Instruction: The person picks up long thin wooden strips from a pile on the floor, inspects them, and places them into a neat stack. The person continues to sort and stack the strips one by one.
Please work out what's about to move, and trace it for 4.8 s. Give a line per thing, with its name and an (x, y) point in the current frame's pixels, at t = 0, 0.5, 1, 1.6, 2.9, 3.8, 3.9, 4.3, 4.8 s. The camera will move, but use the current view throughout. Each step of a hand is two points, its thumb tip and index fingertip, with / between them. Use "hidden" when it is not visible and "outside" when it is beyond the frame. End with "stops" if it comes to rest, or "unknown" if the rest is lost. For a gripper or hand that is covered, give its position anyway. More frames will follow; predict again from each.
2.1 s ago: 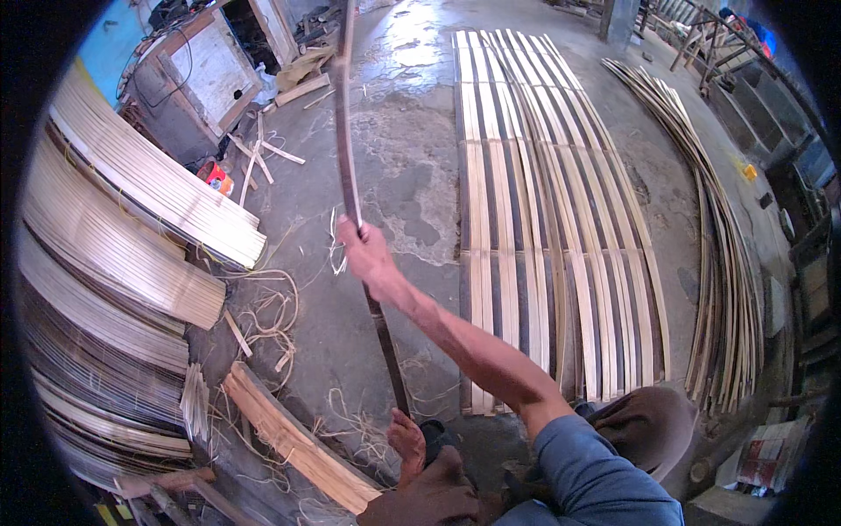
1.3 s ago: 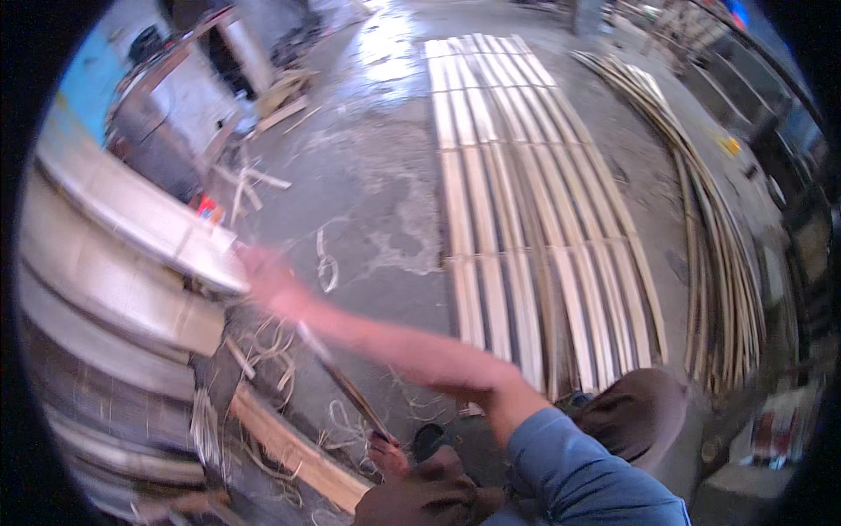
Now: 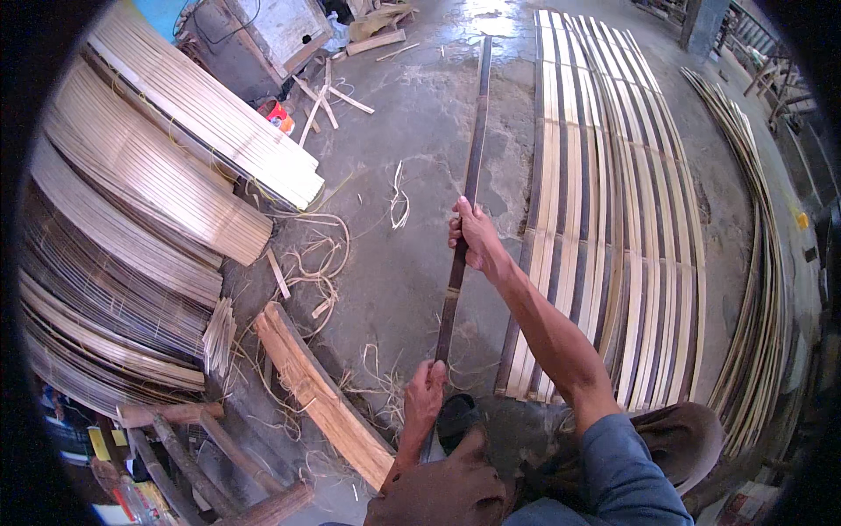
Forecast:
long bundle of thin bamboo strips: (453, 289) (449, 284) (413, 336) (436, 316) (440, 372) (461, 381) (465, 386) (450, 374) (429, 357)
left hand: (437, 367)/(439, 375) (449, 382)/(452, 388) (432, 385)/(434, 394) (441, 338)/(442, 353) (440, 380)/(445, 387) (457, 341)/(467, 358) (457, 346)/(468, 355) (452, 344)/(460, 360) (438, 274)/(440, 302)
right hand: (461, 195)/(454, 209) (416, 156)/(428, 196) (298, 217)/(305, 211) (434, 281)/(424, 302) (326, 249)/(345, 273) (411, 228)/(426, 264) (386, 257)/(408, 289) (348, 338)/(369, 347) (463, 322)/(449, 332)

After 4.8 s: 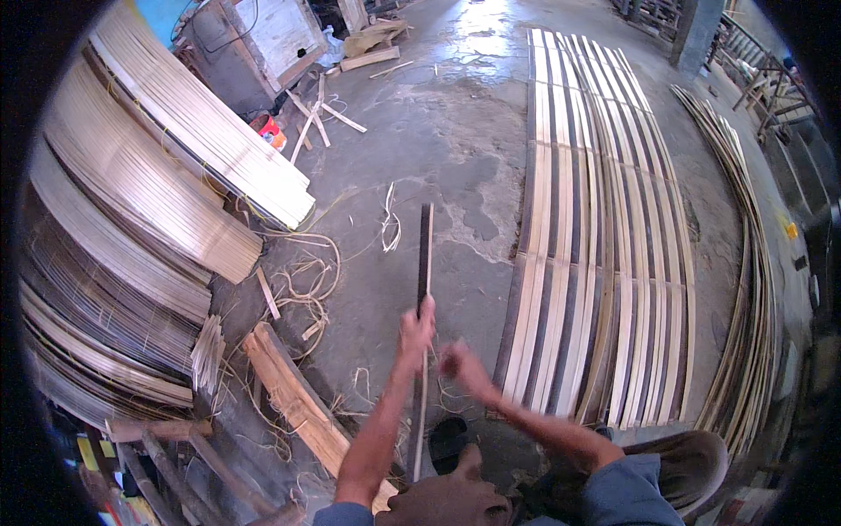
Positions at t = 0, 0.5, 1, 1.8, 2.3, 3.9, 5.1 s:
long bundle of thin bamboo strips: (420, 381) (433, 335) (410, 241) (470, 219) (460, 256) (470, 235) (459, 235)
left hand: (429, 299)/(431, 327) (399, 402)/(413, 407) (412, 226)/(420, 248) (433, 455)/(414, 438) (448, 373)/(453, 386) (452, 387)/(456, 395) (444, 381)/(447, 390)
right hand: (454, 346)/(440, 355) (434, 268)/(434, 278) (435, 351)/(410, 351) (469, 231)/(464, 242) (479, 245)/(476, 258) (460, 320)/(456, 331) (459, 325)/(461, 327)

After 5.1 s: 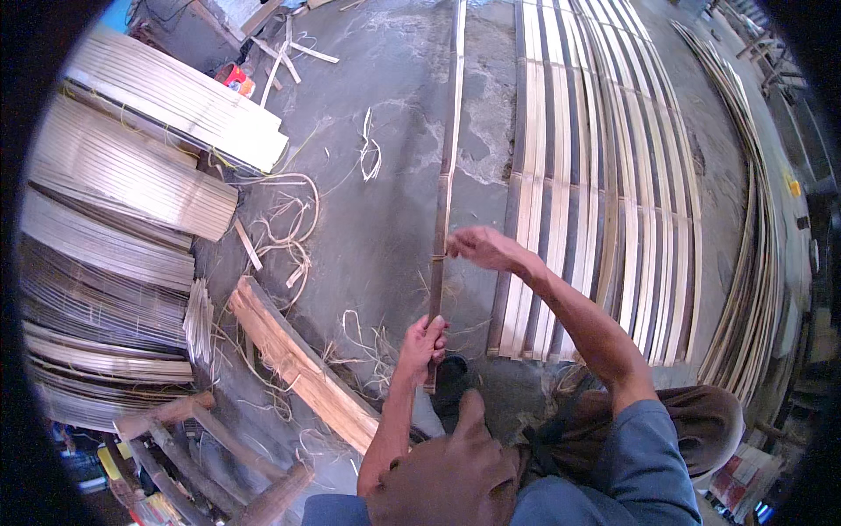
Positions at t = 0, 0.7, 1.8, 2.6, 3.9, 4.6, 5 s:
left hand: (442, 314)/(445, 323) (438, 320)/(441, 324) (453, 237)/(443, 241) (460, 231)/(450, 233) (458, 232)/(454, 233) stops
right hand: (455, 250)/(458, 252) (460, 249)/(462, 242) (450, 263)/(440, 267) (450, 260)/(440, 269) (463, 272)/(461, 281) (462, 307)/(456, 306) (448, 304)/(435, 308)

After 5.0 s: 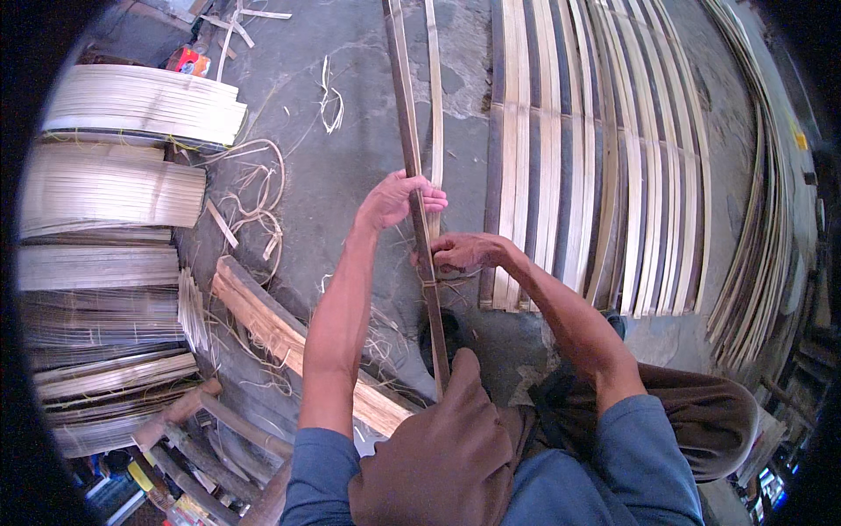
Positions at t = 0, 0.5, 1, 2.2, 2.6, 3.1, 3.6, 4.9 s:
long bundle of thin bamboo strips: (407, 105) (410, 103) (415, 103) (401, 105) (398, 98) (424, 71) (476, 24) (777, 66)
left hand: (428, 181)/(431, 182) (430, 182)/(432, 185) (434, 180)/(427, 194) (431, 292)/(429, 298) (428, 278)/(431, 286) (443, 225)/(452, 232) (543, 166)/(548, 186) (774, 141)/(749, 98)
right hand: (429, 263)/(416, 267) (436, 263)/(436, 272) (429, 278)/(435, 272) (422, 256)/(422, 246) (407, 243)/(413, 236) (375, 252)/(366, 228) (575, 259)/(570, 270) (739, 227)/(732, 220)

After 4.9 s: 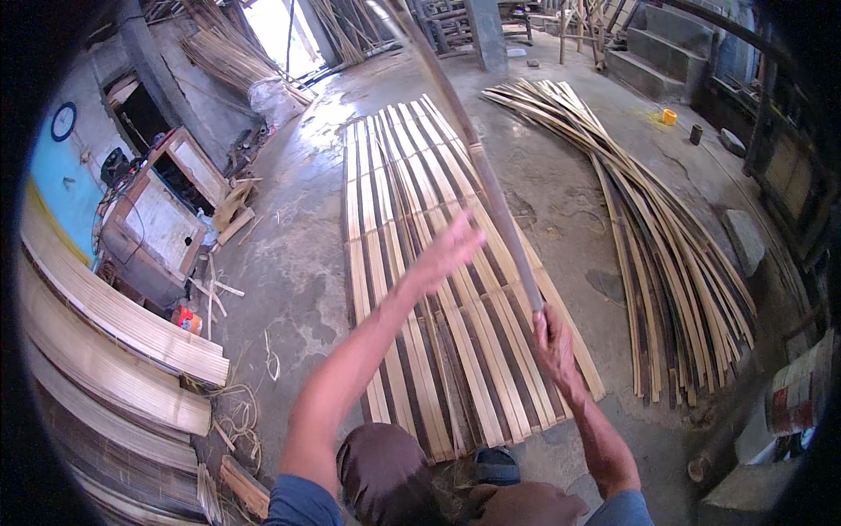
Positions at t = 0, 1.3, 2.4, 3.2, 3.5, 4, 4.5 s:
long bundle of thin bamboo strips: (476, 151) (526, 217) (534, 214) (541, 223) (543, 228) (541, 216) (534, 211)
left hand: (478, 236)/(467, 216) (462, 521)/(490, 515) (516, 513)/(523, 495) (551, 467)/(564, 454) (547, 463)/(554, 450) (553, 356)/(548, 343) (588, 364)/(581, 338)
right hand: (538, 317)/(539, 314) (608, 315)/(615, 311) (585, 357)/(586, 344) (594, 362)/(594, 349) (592, 360)/(593, 346) (603, 342)/(608, 334) (602, 353)/(603, 340)

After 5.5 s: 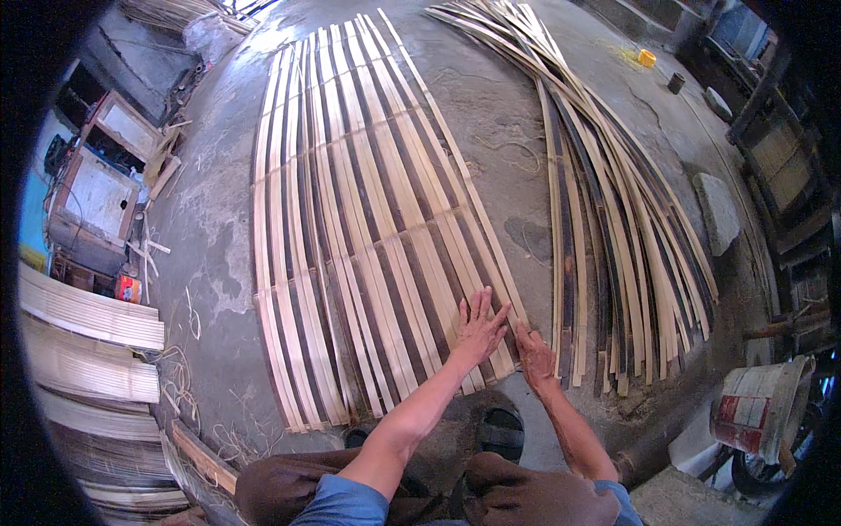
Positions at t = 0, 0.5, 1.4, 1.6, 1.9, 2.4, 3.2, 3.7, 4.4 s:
long bundle of thin bamboo strips: (449, 149) (448, 147) (444, 155) (442, 154) (437, 154) (432, 147) (436, 147) (439, 148) (427, 159)
left hand: (503, 330)/(508, 302) (509, 333)/(507, 303) (509, 335)/(504, 301) (508, 334)/(503, 301) (508, 330)/(508, 299) (506, 329)/(510, 303) (508, 329)/(512, 302) (508, 328)/(511, 303) (468, 271)/(466, 250)
right hand: (518, 339)/(518, 325) (526, 331)/(531, 321) (537, 332)/(538, 316) (531, 337)/(532, 318) (527, 340)/(529, 318) (525, 338)/(526, 317) (526, 339)/(526, 319) (531, 338)/(532, 320) (519, 344)/(522, 324)

